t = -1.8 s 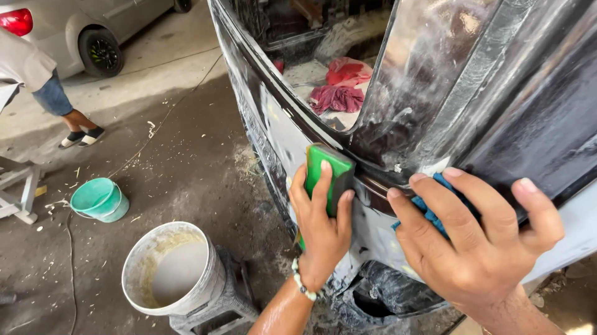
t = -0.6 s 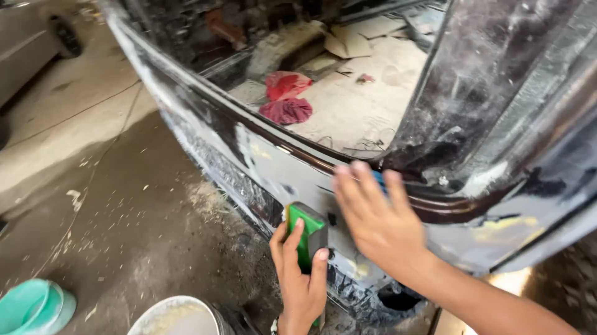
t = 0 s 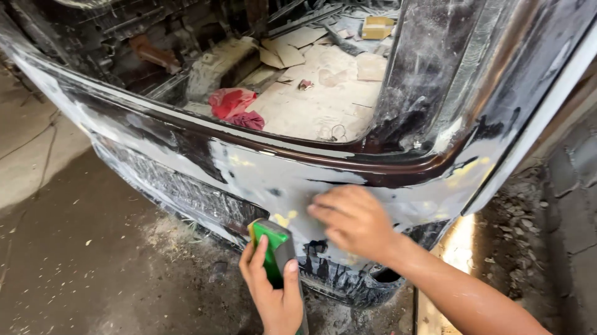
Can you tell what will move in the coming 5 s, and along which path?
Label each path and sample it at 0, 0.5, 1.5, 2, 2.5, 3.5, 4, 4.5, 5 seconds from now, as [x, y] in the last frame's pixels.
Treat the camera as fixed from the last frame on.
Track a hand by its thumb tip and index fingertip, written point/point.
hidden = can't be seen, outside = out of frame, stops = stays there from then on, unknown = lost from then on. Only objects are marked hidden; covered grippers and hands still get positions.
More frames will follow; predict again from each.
green sanding block: [276, 259] [324, 234] [428, 200] [403, 203] [370, 228] [466, 197] [489, 180] [478, 175] [485, 193]
blue cloth: [349, 172] [336, 179] [551, 158] [533, 131] [560, 136] outside [596, 127] outside outside
left hand: [291, 261]/[262, 239] [344, 240]/[313, 214] [434, 193]/[401, 180] [420, 196]/[387, 183] [384, 229]/[345, 213] [488, 186]/[455, 174] [507, 172]/[467, 161] [492, 172]/[458, 161] [503, 180]/[471, 169]
right hand: [332, 221]/[317, 209] [346, 212]/[326, 190] [544, 127]/[553, 126] [520, 134]/[511, 125] [371, 239]/[358, 226] outside [580, 101]/[579, 97] outside outside

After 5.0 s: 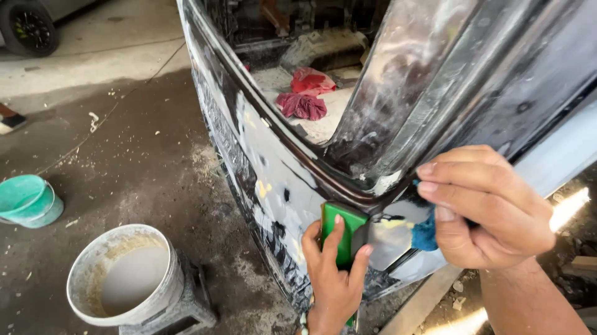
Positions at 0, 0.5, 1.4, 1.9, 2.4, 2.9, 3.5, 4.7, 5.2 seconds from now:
green sanding block: [343, 242] [352, 217] [350, 209] [337, 237] [346, 227] [347, 227] [291, 252] [327, 215] [342, 227]
blue cloth: [427, 231] [428, 226] [424, 224] [417, 226] [411, 222] [411, 221] [398, 188] [425, 203] [431, 213]
left hand: [374, 244]/[344, 212] [377, 229]/[349, 199] [378, 224]/[348, 194] [366, 235]/[335, 208] [372, 230]/[341, 200] [378, 237]/[346, 204] [307, 244]/[282, 217] [357, 217]/[325, 191] [373, 228]/[340, 200]
right hand: [438, 185]/[434, 178] [436, 182]/[431, 174] [432, 180]/[425, 174] [427, 175]/[419, 170] [423, 176]/[415, 170] [424, 178]/[413, 171] [355, 211]/[348, 184] [442, 160]/[424, 151] [450, 173]/[433, 157]

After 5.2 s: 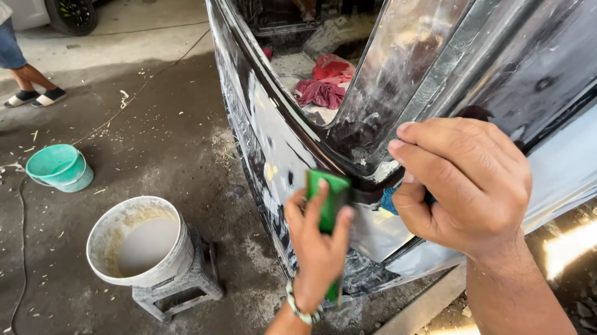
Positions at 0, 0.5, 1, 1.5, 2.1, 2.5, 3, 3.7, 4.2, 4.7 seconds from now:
green sanding block: [328, 214] [354, 211] [354, 204] [355, 222] [299, 233] [209, 219] [202, 218] [197, 225] [113, 237] [143, 248]
blue cloth: [396, 200] [395, 200] [396, 199] [396, 210] [427, 176] hidden hidden hidden [209, 241] [158, 237]
left hand: [358, 218]/[329, 188] [378, 214]/[346, 179] [373, 213]/[344, 180] [378, 218]/[349, 184] [315, 228]/[295, 200] [226, 223]/[209, 195] [212, 223]/[207, 195] [206, 226]/[202, 196] [112, 224]/[110, 209] [138, 222]/[147, 228]
right hand: [420, 163]/[400, 145] [423, 163]/[403, 147] [420, 168]/[404, 151] [420, 174]/[406, 150] [357, 183]/[355, 147] [289, 209]/[277, 186] [252, 215]/[240, 195] [244, 187]/[232, 165] [214, 218]/[201, 228] [153, 217]/[152, 231]

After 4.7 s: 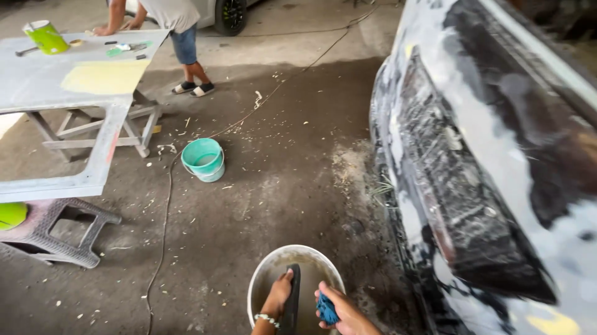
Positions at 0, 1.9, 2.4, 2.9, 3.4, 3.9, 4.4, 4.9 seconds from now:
green sanding block: [292, 300] [299, 303] [300, 300] [300, 296] [301, 292] [293, 286] [289, 285] [292, 299]
blue cloth: [326, 309] hidden [302, 286] [304, 283] [306, 280] [283, 263] [289, 266] [302, 277]
left hand: [290, 269]/[293, 273] [304, 280]/[302, 285] unknown
right hand: [323, 282]/[317, 296] [304, 310]/[312, 298] [303, 267]/[307, 269] [308, 296]/[319, 283] [295, 271]/[301, 271] [276, 248]/[281, 259] [275, 269]/[296, 255] [304, 277]/[305, 265]

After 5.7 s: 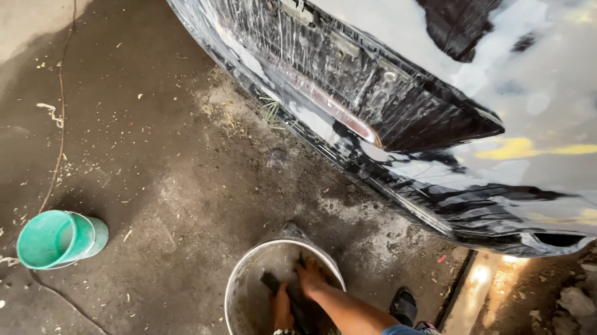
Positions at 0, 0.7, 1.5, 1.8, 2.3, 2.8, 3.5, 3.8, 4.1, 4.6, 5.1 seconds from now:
green sanding block: [287, 300] [283, 295] [278, 288] [287, 289] [346, 283] [431, 277] [453, 276] [466, 284] [515, 277] [488, 236] [481, 217]
blue cloth: hidden [267, 320] [299, 305] [309, 304] [374, 302] [535, 184] [532, 254] [531, 275] outside [566, 181] [498, 158]
right hand: [303, 282]/[294, 263] [260, 331]/[264, 327] [288, 321]/[292, 297] [297, 324]/[293, 287] [366, 331]/[363, 295] [519, 228]/[485, 198] [498, 269]/[468, 248] [582, 290]/[533, 270] outside [594, 202]/[582, 179] [550, 181]/[518, 153]

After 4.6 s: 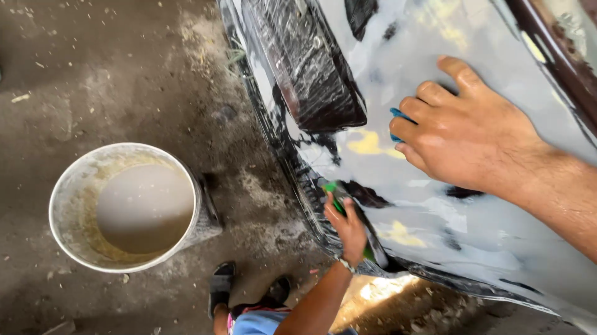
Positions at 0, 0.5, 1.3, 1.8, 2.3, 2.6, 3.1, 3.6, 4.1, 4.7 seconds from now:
green sanding block: [357, 223] [362, 207] [356, 203] [363, 207] [365, 204] [390, 226] [382, 216] [382, 223] [371, 235] [395, 240]
blue cloth: [401, 123] [377, 109] [376, 118] [376, 114] [372, 122] [373, 123] [380, 120] [387, 134] [426, 156] [424, 159]
left hand: [343, 198]/[328, 192] [346, 179]/[333, 177] [348, 177]/[329, 169] [349, 178]/[333, 170] [354, 173]/[336, 165] [374, 195]/[350, 184] [370, 190]/[347, 181] [370, 195]/[347, 186] [364, 203]/[340, 191] [377, 208]/[354, 194]
right hand: [409, 145]/[412, 127] [399, 139]/[392, 111] [394, 135]/[385, 120] [392, 127]/[382, 119] [391, 142]/[381, 123] [390, 144]/[381, 123] [393, 142]/[385, 120] [396, 146]/[387, 118] [435, 173]/[440, 135] [429, 180]/[421, 138]

